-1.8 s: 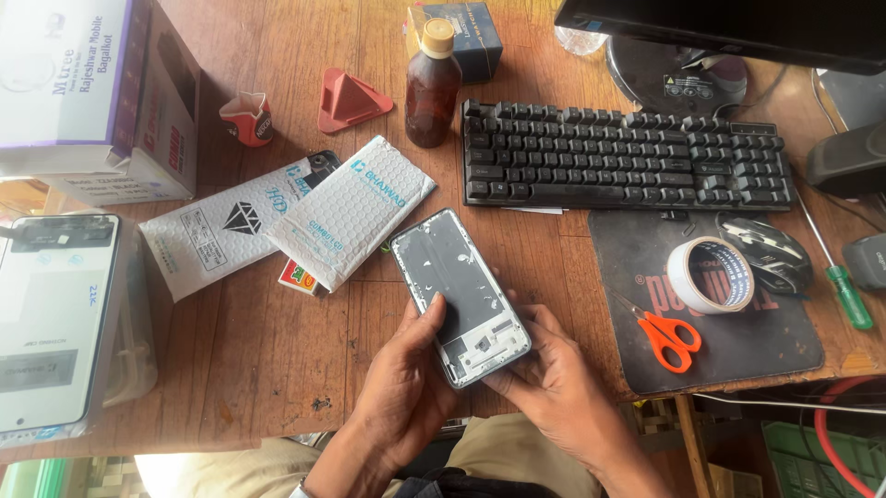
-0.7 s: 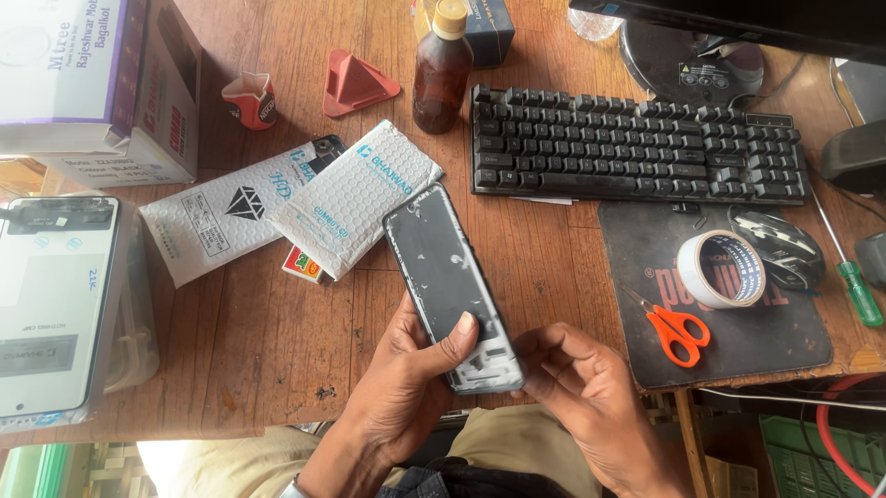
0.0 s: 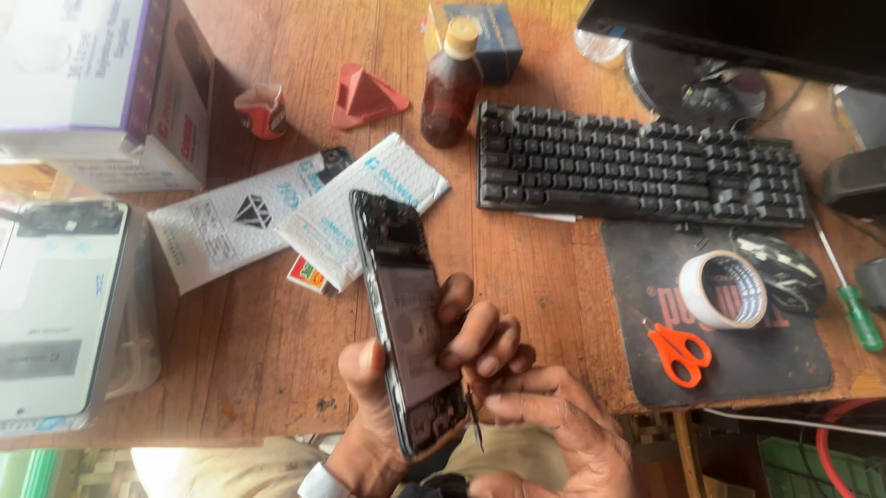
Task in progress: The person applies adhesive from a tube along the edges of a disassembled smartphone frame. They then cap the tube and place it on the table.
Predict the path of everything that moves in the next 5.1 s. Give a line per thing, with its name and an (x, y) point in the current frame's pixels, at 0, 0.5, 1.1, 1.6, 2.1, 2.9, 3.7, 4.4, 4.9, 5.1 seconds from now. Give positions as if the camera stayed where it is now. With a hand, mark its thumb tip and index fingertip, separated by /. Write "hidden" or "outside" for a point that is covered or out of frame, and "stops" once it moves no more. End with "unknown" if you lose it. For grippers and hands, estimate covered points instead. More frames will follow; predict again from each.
disassembled smartphone frame: (407, 325) (416, 327) (420, 332) (423, 331) (424, 333) (426, 330) (460, 311) (470, 326) stops
left hand: (369, 352)/(440, 326) (377, 349)/(478, 261) (391, 379)/(487, 243) (390, 377)/(493, 242) (393, 380)/(492, 241) (394, 374)/(489, 242) (474, 344)/(445, 297) (462, 361)/(439, 304) (430, 345)/(437, 356) (425, 346)/(430, 341)
right hand: (474, 486)/(495, 409) (508, 416)/(518, 386) (496, 427)/(496, 411) (485, 437)/(486, 416) (480, 432)/(486, 414) (489, 417)/(494, 395) (503, 393)/(493, 369) (525, 389)/(523, 352) (527, 378)/(536, 354) (531, 369)/(530, 348)

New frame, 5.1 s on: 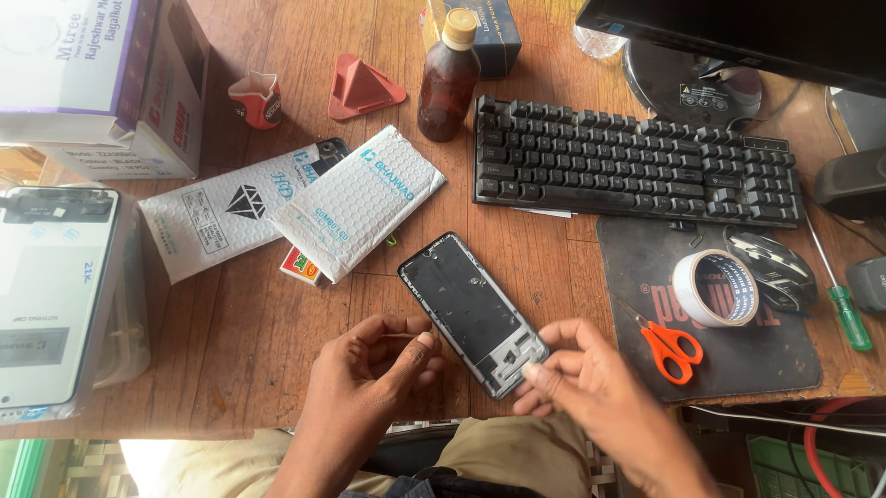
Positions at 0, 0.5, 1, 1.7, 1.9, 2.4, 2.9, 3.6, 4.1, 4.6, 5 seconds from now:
left hand: (425, 340)/(430, 335) (415, 335)/(416, 322) (391, 326)/(393, 306) (399, 332)/(361, 391) (400, 336)/(364, 383) (413, 324)/(380, 360) (403, 329)/(374, 370) (414, 345)/(381, 374) (387, 358)/(374, 382) (309, 353)/(426, 264) (357, 321)/(294, 268)
right hand: (532, 366)/(531, 344) (606, 327)/(607, 304) (627, 302)/(631, 274) (611, 310)/(628, 285) (603, 333)/(618, 318) (591, 327)/(600, 306) (673, 338)/(690, 320) (710, 397)/(733, 367) (665, 365)/(701, 306) (721, 363)/(636, 261) (655, 378)/(800, 328)

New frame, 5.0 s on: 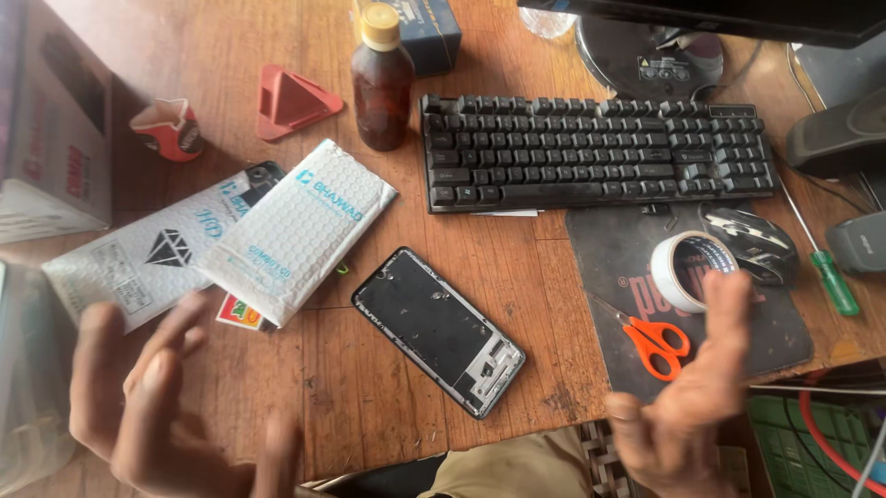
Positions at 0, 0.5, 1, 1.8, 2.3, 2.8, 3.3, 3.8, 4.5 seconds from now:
wooden desk drawer: hidden hidden hidden (375, 484) (387, 493) (405, 492) stops
left hand: (267, 398)/(167, 357) (280, 380)/(278, 355) (280, 393)/(282, 363) (284, 394)/(290, 363) (272, 400)/(273, 367) (414, 479)/(411, 457) (430, 481)/(408, 446) outside/(420, 476) outside
right hand: (615, 396)/(753, 328) (518, 376)/(530, 318) (504, 492)/(502, 424) (387, 497)/(346, 464) outside outside/(469, 483) (471, 494)/(449, 468) (456, 485)/(415, 443) (438, 496)/(418, 480)

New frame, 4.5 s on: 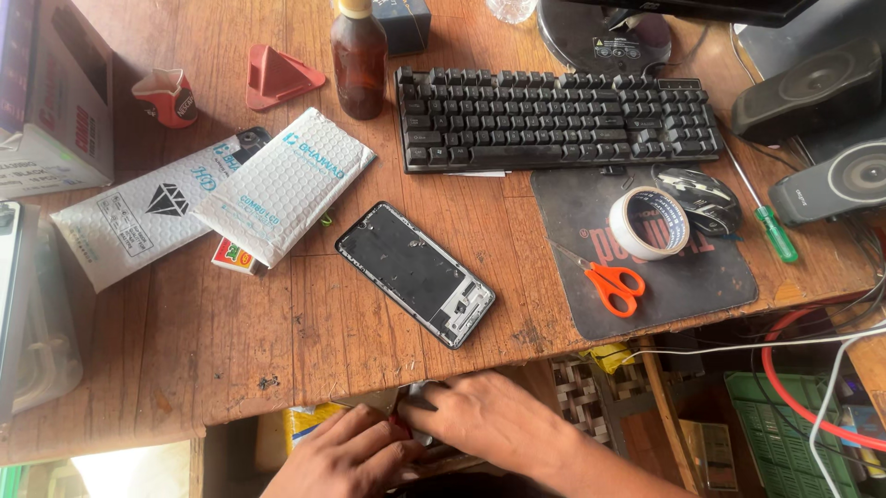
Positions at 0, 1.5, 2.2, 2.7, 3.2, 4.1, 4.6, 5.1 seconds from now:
blue and white adhesive tube: hidden (489, 362) (465, 344) (466, 344) (470, 338) (498, 310) (480, 253) (460, 251)
left hand: (401, 475)/(410, 444) (413, 379)/(418, 351) (384, 340)/(380, 340) (363, 362)/(373, 339) (376, 334)/(381, 335) (330, 299)/(331, 324) (306, 264)/(296, 260) (368, 260)/(338, 227)
right hand: (431, 427)/(412, 412) (517, 373)/(515, 350) (493, 351)/(484, 330) (492, 343)/(479, 334) (493, 345)/(485, 327) (527, 317)/(516, 299) (497, 261)/(498, 242) (470, 267)/(484, 241)

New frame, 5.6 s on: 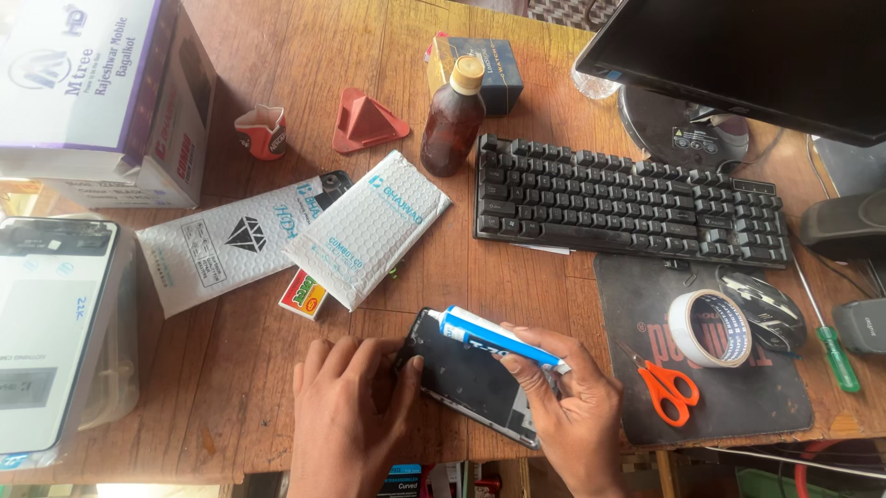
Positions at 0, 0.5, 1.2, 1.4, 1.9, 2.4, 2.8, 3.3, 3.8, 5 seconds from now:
blue and white adhesive tube: (498, 340) (499, 343) (490, 342) (490, 342) (485, 344) (484, 343) (486, 346) (483, 347) stops
right hand: (512, 360)/(520, 332) (511, 364)/(520, 337) (505, 366)/(513, 334) (504, 367)/(512, 335) (499, 368)/(508, 337) (497, 364)/(509, 335) (498, 368)/(511, 337) (494, 371)/(506, 342) stops

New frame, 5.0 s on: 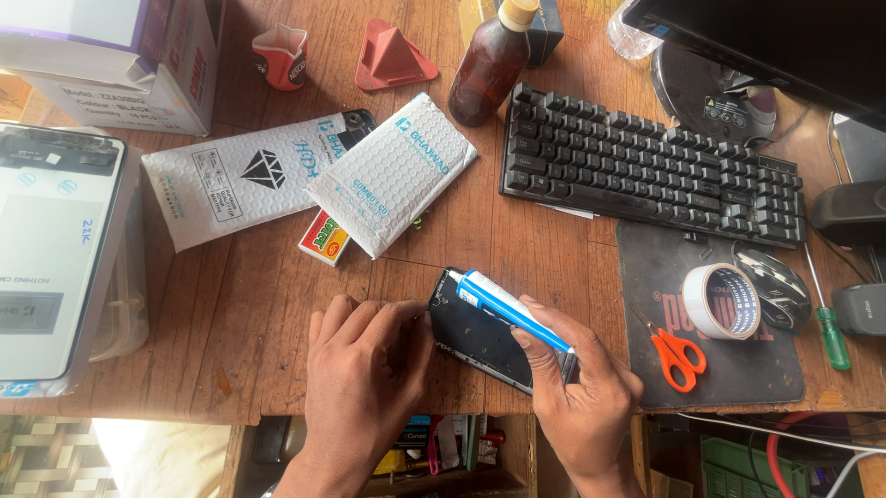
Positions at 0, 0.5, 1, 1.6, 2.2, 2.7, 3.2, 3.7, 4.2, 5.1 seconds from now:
disassembled smartphone frame: (497, 338) (497, 338) (501, 334) (503, 307) stops
blue and white adhesive tube: (511, 310) (524, 316) (576, 321) (593, 227) (519, 333) (514, 342) stops
left hand: (425, 329)/(422, 312) (430, 323)/(420, 311) (439, 323)/(421, 308) (459, 388)/(435, 362) (464, 390)/(432, 355) stops
right hand: (522, 337)/(537, 311) (533, 340)/(552, 313) (591, 352)/(601, 328) (606, 251)/(617, 230) (533, 355)/(542, 328) (529, 365)/(539, 334) stops

